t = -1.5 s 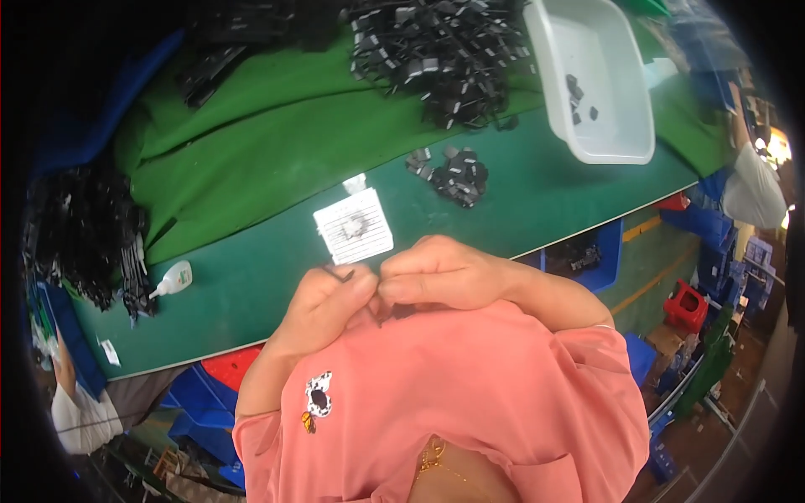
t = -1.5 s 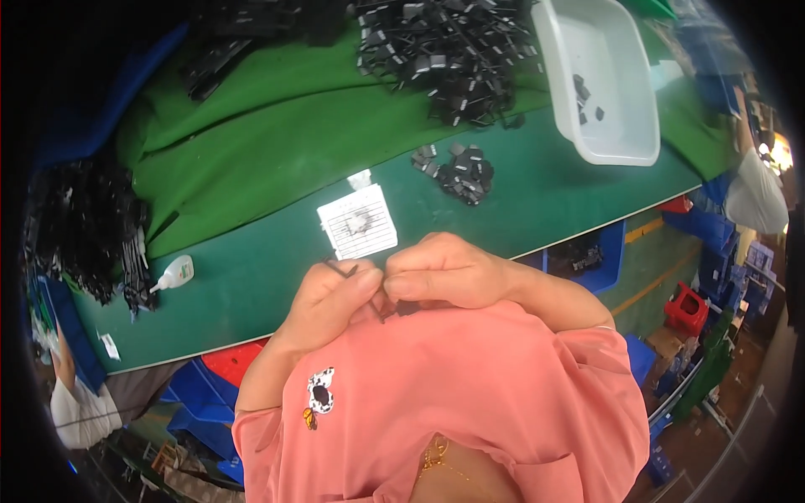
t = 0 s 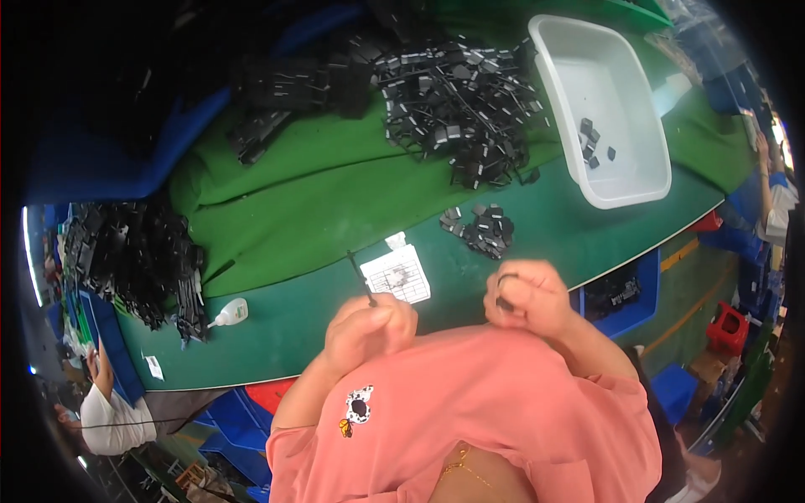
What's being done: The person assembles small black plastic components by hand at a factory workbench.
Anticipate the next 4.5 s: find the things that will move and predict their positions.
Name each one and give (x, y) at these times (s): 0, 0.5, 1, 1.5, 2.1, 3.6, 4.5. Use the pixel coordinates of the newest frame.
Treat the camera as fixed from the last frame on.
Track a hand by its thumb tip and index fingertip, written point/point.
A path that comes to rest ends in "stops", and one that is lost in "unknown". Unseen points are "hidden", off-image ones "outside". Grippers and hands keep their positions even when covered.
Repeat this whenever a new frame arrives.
black plastic sprue with tabs: (365, 284) (386, 204) (390, 201) (394, 199) (370, 234) (363, 323) (365, 321)
black plastic sprue with tabs: hidden hidden (457, 144) (444, 174) (427, 205) (412, 335) (407, 358)
left hand: (383, 312)/(389, 339) (424, 206)/(409, 211) (456, 169)/(442, 166) (430, 168)/(437, 173) (410, 202)/(418, 223) (412, 314)/(394, 349) (412, 302)/(424, 342)
right hand: (500, 286)/(508, 305) (509, 218)/(501, 205) (482, 124)/(488, 116) (467, 181)/(476, 175) (461, 235)/(468, 228) (451, 292)/(440, 308) (427, 308)/(441, 338)

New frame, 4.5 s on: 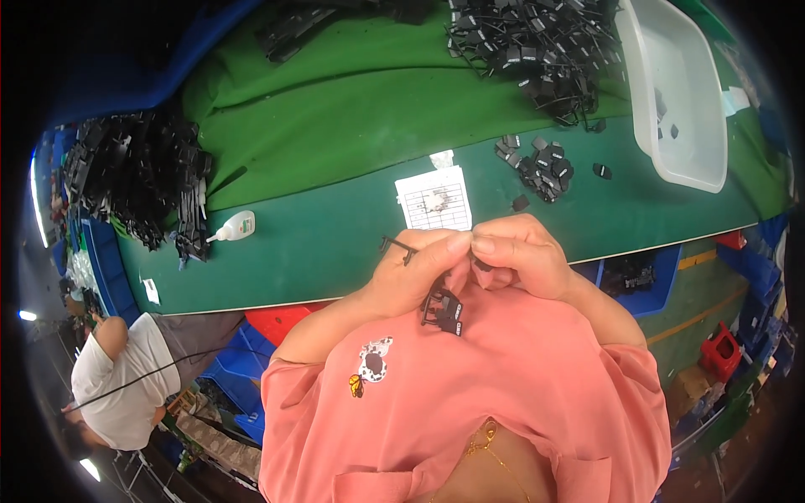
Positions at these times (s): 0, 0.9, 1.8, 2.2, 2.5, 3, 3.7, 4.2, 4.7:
black plastic sprue with tabs: (400, 246) (370, 227) (406, 246) (399, 260) (396, 259) (367, 257) (392, 243) (430, 243) (384, 258)
black plastic sprue with tabs: (443, 297) (438, 266) (446, 256) (454, 276) (453, 292) (438, 267) (433, 248) (433, 224) (402, 247)
left hand: (461, 231)/(463, 281) (425, 192)/(432, 239) (456, 228)/(457, 258) (465, 285)/(467, 285) (460, 293)/(449, 300) (433, 255)/(434, 280) (440, 238)/(442, 256) (477, 252)/(470, 260) (439, 284)/(435, 300)
right hand: (478, 241)/(485, 280) (467, 244)/(454, 268) (456, 247)/(466, 276) (464, 260)/(480, 287) (468, 277)/(485, 303) (497, 245)/(492, 273) (462, 229)/(465, 264) (470, 225)/(463, 253) (540, 200)/(542, 241)

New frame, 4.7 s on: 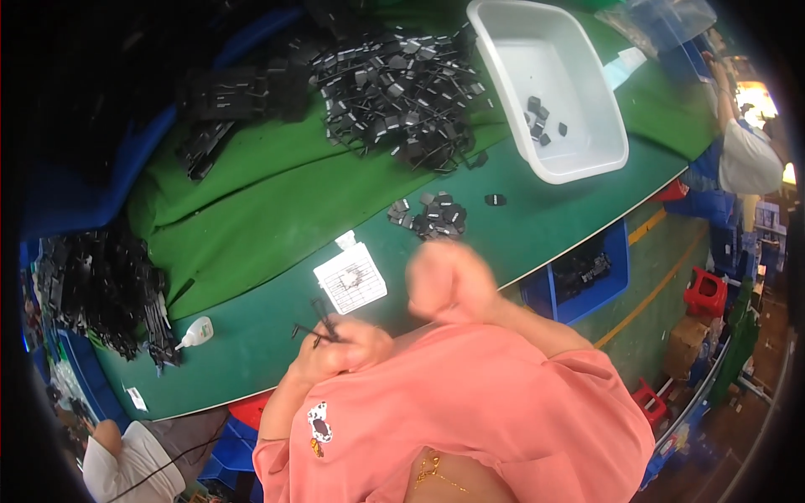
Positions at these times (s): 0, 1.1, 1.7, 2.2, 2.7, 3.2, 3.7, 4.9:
black plastic sprue with tabs: hidden hidden hidden hidden hidden (339, 122) (334, 143) (390, 304)
right hand: (435, 248)/(448, 283) (542, 113)/(548, 122) (543, 116)/(546, 114) (405, 103)/(412, 96) (429, 100)/(426, 91) (402, 99)/(410, 98) (359, 147)/(367, 142) (380, 269)/(381, 280)

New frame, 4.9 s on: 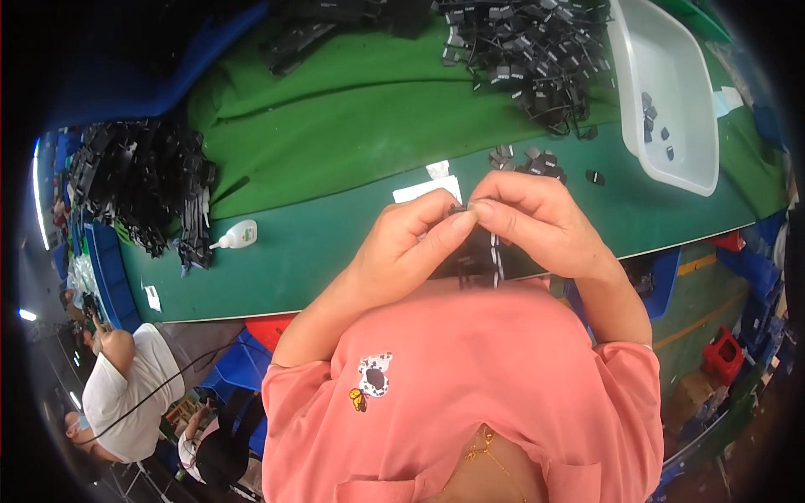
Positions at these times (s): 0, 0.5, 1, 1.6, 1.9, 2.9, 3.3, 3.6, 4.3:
black plastic sprue with tabs: (478, 251) (471, 299) (385, 276) (446, 281) (450, 286) (423, 290) (402, 266) (426, 261) (433, 254)
left hand: (466, 219)/(455, 230) (468, 246)/(470, 276) (397, 215)/(396, 261) (434, 225)/(414, 266) (437, 231)/(440, 270) (432, 239)/(428, 284) (389, 205)/(395, 256) (420, 205)/(417, 251) (432, 211)/(431, 239)
right hand: (481, 210)/(476, 223) (476, 256)/(487, 276) (527, 232)/(534, 263) (464, 239)/(472, 270) (450, 253)/(457, 281) (460, 256)/(471, 286) (490, 233)/(492, 259) (470, 232)/(473, 262) (452, 239)/(454, 266)

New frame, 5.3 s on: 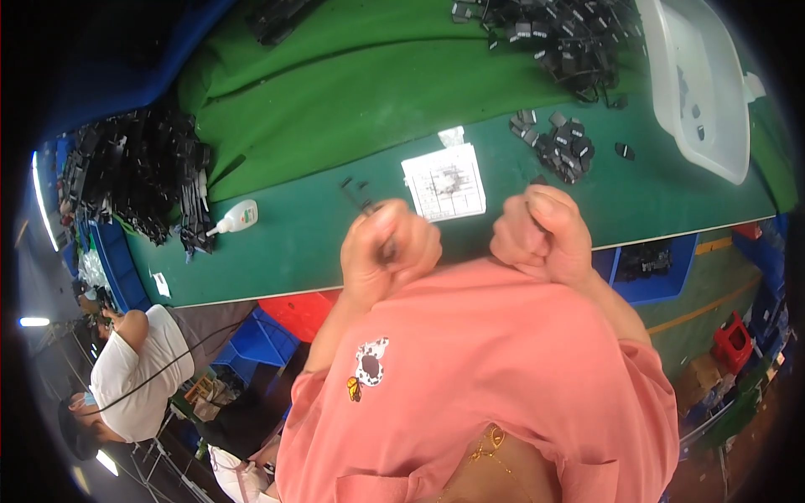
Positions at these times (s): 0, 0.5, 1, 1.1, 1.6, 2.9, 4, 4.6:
black plastic sprue with tabs: (377, 229) (423, 211) (441, 201) (437, 205) (414, 210) hidden hidden hidden
black plastic sprue with tabs: hidden hidden hidden hidden hidden hidden outside (419, 34)
left hand: (375, 206)/(385, 249) (429, 184)/(425, 233) (455, 199)/(463, 240) (460, 224)/(459, 251) (473, 249)/(439, 275) unknown
right hand: (537, 193)/(538, 232) (497, 189)/(496, 236) (468, 217)/(470, 250) (470, 214)/(477, 248) (476, 237)/(483, 263) (683, 93)/(685, 96) outside outside

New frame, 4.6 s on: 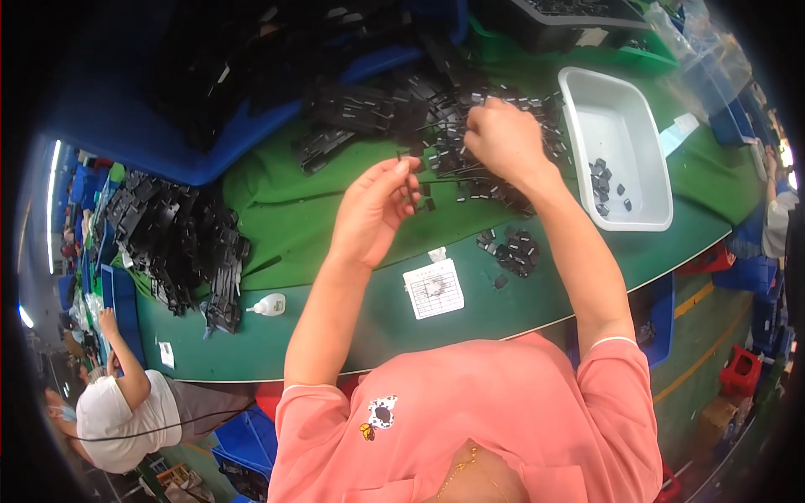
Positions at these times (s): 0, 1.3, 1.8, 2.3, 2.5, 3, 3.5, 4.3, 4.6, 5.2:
black plastic sprue with tabs: (415, 186) (442, 274) (448, 336) (438, 347) (390, 339) (425, 333) (437, 337) (416, 322) (421, 325) (426, 318)
black plastic sprue with tabs: (463, 163) (430, 193) stops
left hand: (402, 164)/(415, 163) (431, 255)/(439, 255) (446, 305)/(452, 324) (443, 318)/(432, 343) (393, 301)/(390, 332) (410, 286)/(421, 311) (434, 311)/(447, 334) (402, 286)/(408, 322) (412, 289)/(415, 323) (421, 287)/(430, 311)
right hand: (480, 133)/(482, 129) (455, 237)/(453, 247) (456, 314)/(468, 325) (452, 334)/(468, 339) (503, 322)/(508, 334) (442, 309)/(447, 332) (447, 325)/(463, 340) (468, 308)/(468, 328) (462, 303)/(466, 328) (449, 299)/(449, 330)

